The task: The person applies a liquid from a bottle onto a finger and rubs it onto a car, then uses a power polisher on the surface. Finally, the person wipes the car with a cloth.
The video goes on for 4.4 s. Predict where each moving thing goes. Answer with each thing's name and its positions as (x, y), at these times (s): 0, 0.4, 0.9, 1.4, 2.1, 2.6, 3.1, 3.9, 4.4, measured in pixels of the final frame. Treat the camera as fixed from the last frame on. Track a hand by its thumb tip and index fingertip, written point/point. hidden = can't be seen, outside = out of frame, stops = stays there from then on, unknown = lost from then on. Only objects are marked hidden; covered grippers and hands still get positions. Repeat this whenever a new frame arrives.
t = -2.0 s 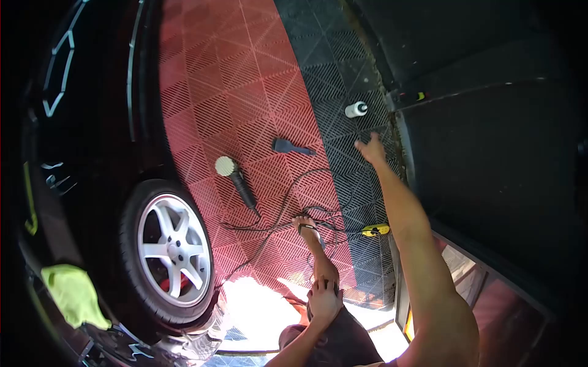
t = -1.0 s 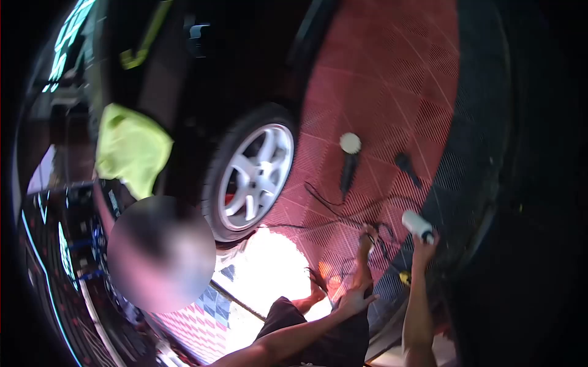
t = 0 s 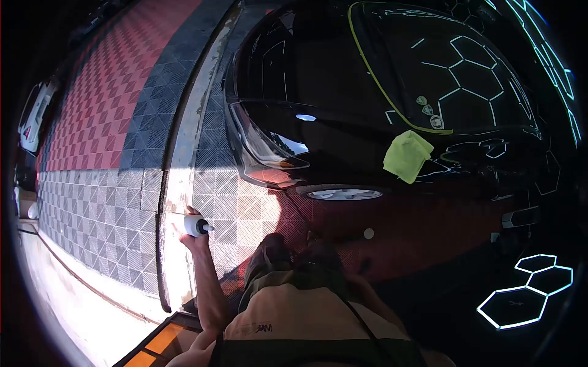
white squeeze bottle: (192, 225) (182, 217) (265, 204) (278, 221) (270, 235) (269, 249) (295, 210) (291, 196) (277, 207)
left hand: (169, 222)/(184, 210) (159, 222)/(171, 197) (238, 206)/(257, 187) (256, 221)/(272, 213) (250, 235)/(265, 227) (248, 249)/(262, 242) (276, 210)/(288, 201) (269, 203)/(284, 186) (256, 217)/(270, 199)
right hand: (336, 283)/(337, 277) (352, 263)/(351, 259) (363, 256)/(362, 255) (334, 283)/(343, 272) (338, 279)/(348, 267) (339, 279)/(345, 270) (337, 229)/(330, 230) (340, 206)/(326, 202) (329, 209)/(313, 207)

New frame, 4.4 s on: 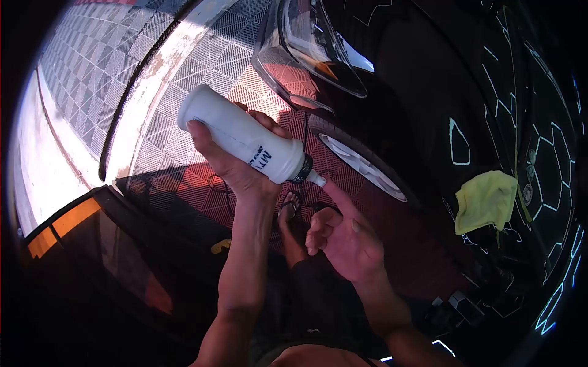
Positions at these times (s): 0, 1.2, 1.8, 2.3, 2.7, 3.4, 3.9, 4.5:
white squeeze bottle: (246, 137) (223, 141) (221, 147) (198, 230) (202, 289) (239, 222) (295, 243) (317, 280)
left hand: (182, 134)/(243, 108) (163, 147)/(220, 109) (170, 149)/(216, 122) (178, 219)/(199, 221) (191, 272)/(201, 281) (229, 203)/(242, 211) (280, 221)/(290, 231) (276, 223)/(280, 213)
right hand: (356, 222)/(324, 183) (345, 226)/(314, 183) (345, 224)/(308, 189) (467, 91)/(450, 60) (460, 68)/(431, 44) (460, 127)/(452, 102) (287, 254)/(318, 227) (316, 276)/(312, 288)

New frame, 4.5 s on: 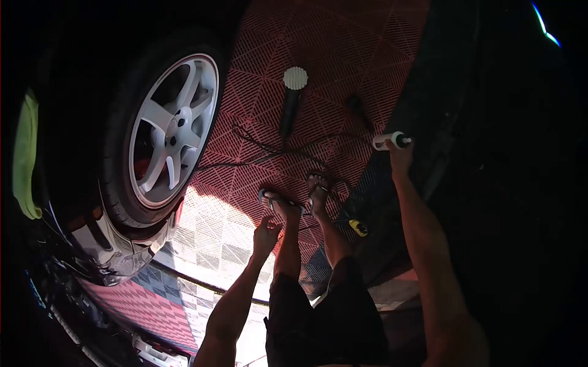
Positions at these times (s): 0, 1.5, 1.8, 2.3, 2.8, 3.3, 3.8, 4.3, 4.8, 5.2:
white squeeze bottle: (390, 141) (405, 130) stops
corded power polisher: (291, 99) (251, 327) (191, 330) (164, 350) (148, 354) (124, 363) (97, 342) hidden (89, 348) (85, 330)
left hand: (282, 225)/(273, 216) (239, 323)/(282, 317) (190, 331)/(207, 316) (159, 354)/(155, 334) outside/(123, 345) unknown
right hand: (385, 140)/(410, 139) (263, 281)/(253, 286) (224, 308)/(223, 294) outside/(176, 348) outside/(176, 345) (334, 336)/(328, 331) unknown

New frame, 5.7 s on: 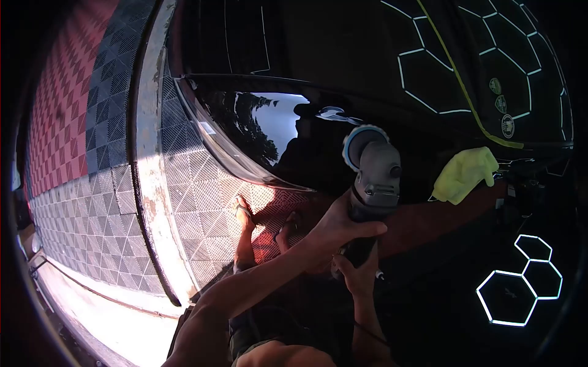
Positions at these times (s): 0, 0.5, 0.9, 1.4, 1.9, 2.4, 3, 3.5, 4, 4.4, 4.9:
corded power polisher: (371, 194) (369, 181) (338, 171) (335, 169) (359, 164) (379, 165) (356, 161) (386, 166) (381, 163) (376, 163) (365, 162)
left hand: (387, 229)/(377, 194) (383, 206)/(374, 174) (345, 199)/(340, 166) (336, 194)/(351, 174) (367, 191)/(377, 168) (393, 194)/(398, 166) (378, 189)/(384, 159) (406, 190)/(409, 163) (398, 188)/(403, 161) (396, 187)/(400, 161) (380, 184)/(389, 160)
right hand: (338, 256)/(361, 230) (352, 232)/(353, 214) (316, 223)/(324, 204) (325, 225)/(340, 204) (362, 223)/(375, 195) (389, 231)/(410, 184) (389, 227)/(397, 181) (431, 245)/(417, 222) (424, 239)/(413, 227) (418, 240)/(404, 208) (396, 225)/(401, 178)

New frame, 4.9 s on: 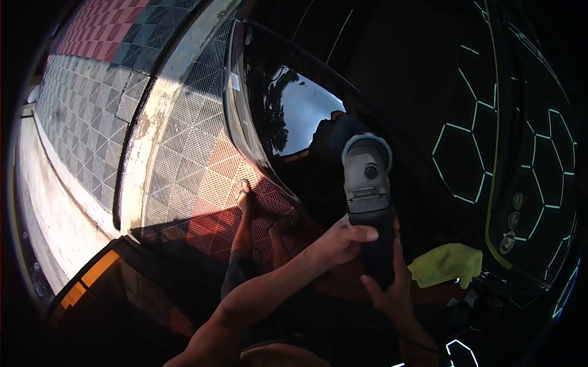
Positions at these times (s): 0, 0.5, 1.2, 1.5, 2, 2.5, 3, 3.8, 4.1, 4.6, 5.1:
corded power polisher: (369, 204) (352, 196) (351, 201) (346, 182) (355, 195) (344, 194) (343, 196) (366, 216) (354, 196) (349, 191) (394, 221)
left hand: (374, 235)/(395, 215) (358, 221)/(381, 196) (356, 233)/(373, 212) (355, 216)/(376, 188) (365, 227)/(383, 207) (354, 227)/(368, 205) (351, 227)/(362, 211) (372, 251)/(386, 227) (364, 228)/(380, 213) (361, 223)/(380, 202) (403, 259)/(412, 233)
right hand: (362, 281)/(393, 238) (350, 274)/(382, 228) (340, 261)/(351, 234) (345, 249)/(352, 228) (357, 261)/(366, 232) (346, 252)/(342, 246) (339, 254)/(333, 248) (356, 276)/(370, 241) (349, 262)/(362, 227) (349, 257)/(360, 232) (387, 280)/(402, 240)

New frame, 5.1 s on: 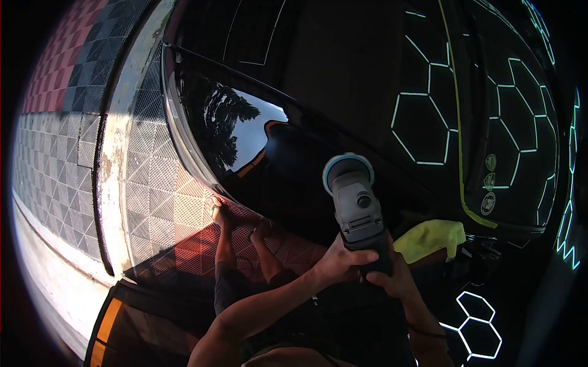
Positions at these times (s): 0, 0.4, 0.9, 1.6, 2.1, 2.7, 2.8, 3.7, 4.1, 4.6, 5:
corded power polisher: (359, 217) (325, 192) (341, 199) (348, 221) (324, 231) (310, 222) (305, 219) (311, 206) (302, 197) (311, 185) (308, 190)
left hand: (374, 258)/(381, 226) (343, 230)/(354, 205) (356, 237)/(364, 211) (361, 260)/(365, 240) (338, 263)/(344, 244) (313, 260)/(325, 228) (310, 258)/(322, 230) (320, 241)/(333, 217) (310, 236)/(326, 208) (320, 225)/(335, 195) (317, 228)/(331, 204)
right hand: (365, 276)/(374, 231) (333, 260)/(337, 221) (341, 262)/(334, 250) (342, 278)/(335, 259) (322, 281)/(321, 259) (300, 282)/(305, 252) (301, 280)/(305, 253) (319, 267)/(316, 251) (311, 261)/(308, 248) (317, 251)/(312, 242) (315, 254)/(309, 247)

